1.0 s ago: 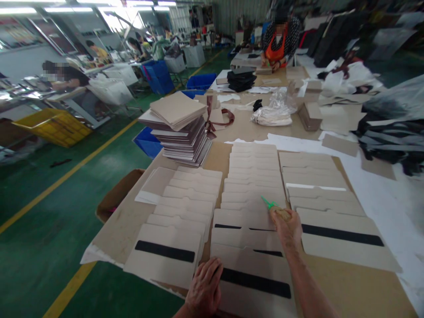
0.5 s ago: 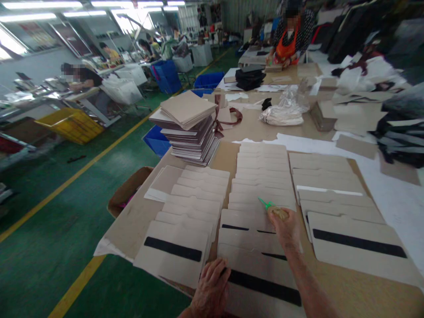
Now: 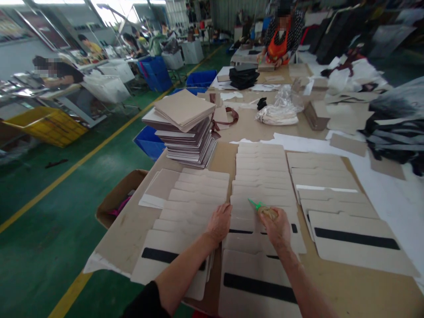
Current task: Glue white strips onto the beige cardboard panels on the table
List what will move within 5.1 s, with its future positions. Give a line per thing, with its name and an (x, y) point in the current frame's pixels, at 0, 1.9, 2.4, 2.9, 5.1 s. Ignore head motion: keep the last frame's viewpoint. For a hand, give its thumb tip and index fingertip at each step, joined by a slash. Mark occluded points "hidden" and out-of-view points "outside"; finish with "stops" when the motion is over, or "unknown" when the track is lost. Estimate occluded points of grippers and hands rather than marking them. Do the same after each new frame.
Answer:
glue bottle with green nozzle: hidden (303, 207) hidden hidden (287, 196)
left hand: (229, 216)/(234, 207) (234, 197)/(237, 194) (235, 197)/(237, 196) (235, 198)/(237, 198) (233, 199)/(235, 186)

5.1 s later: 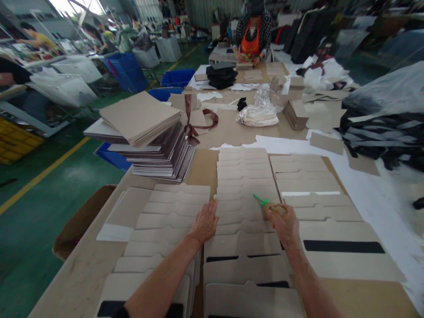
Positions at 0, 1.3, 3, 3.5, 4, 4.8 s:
glue bottle with green nozzle: (274, 208) (252, 203) hidden hidden hidden (237, 199)
left hand: (215, 218)/(216, 201) (216, 219)/(217, 202) (215, 202)/(222, 194) (216, 202)/(222, 193) (216, 203)/(222, 194) (210, 197)/(213, 183)
right hand: (268, 210)/(278, 205) (249, 204)/(254, 199) unknown

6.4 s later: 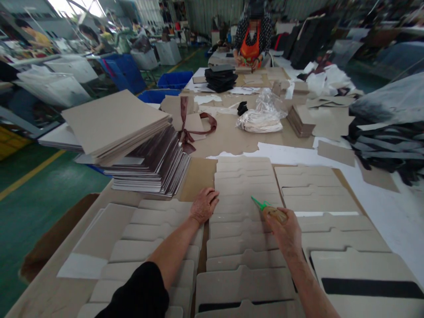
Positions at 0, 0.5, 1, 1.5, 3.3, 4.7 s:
glue bottle with green nozzle: hidden hidden (239, 213) (257, 210) (241, 200) (280, 193)

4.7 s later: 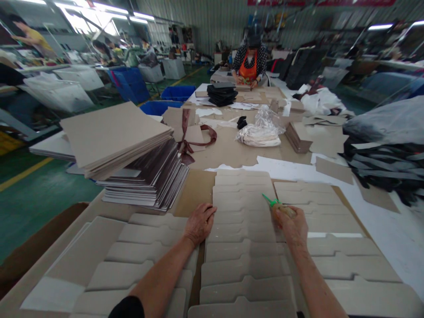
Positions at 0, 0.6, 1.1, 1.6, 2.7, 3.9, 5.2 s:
glue bottle with green nozzle: (282, 211) (266, 209) (253, 207) (235, 207) (284, 201) (252, 195) (283, 190)
left hand: (212, 215)/(218, 210) (212, 215)/(218, 210) (213, 215)/(218, 210) (213, 215)/(218, 210) (208, 204)/(213, 196) stops

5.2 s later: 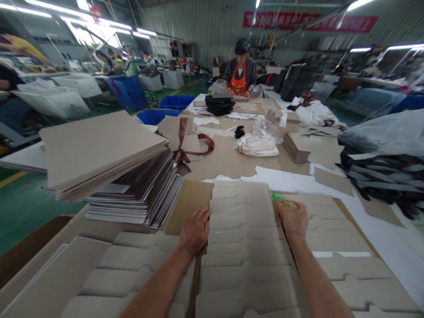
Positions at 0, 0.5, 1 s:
glue bottle with green nozzle: (285, 204) (272, 202) (250, 202)
right hand: (279, 203)/(290, 203) (267, 202)/(276, 201) (246, 201)/(252, 198)

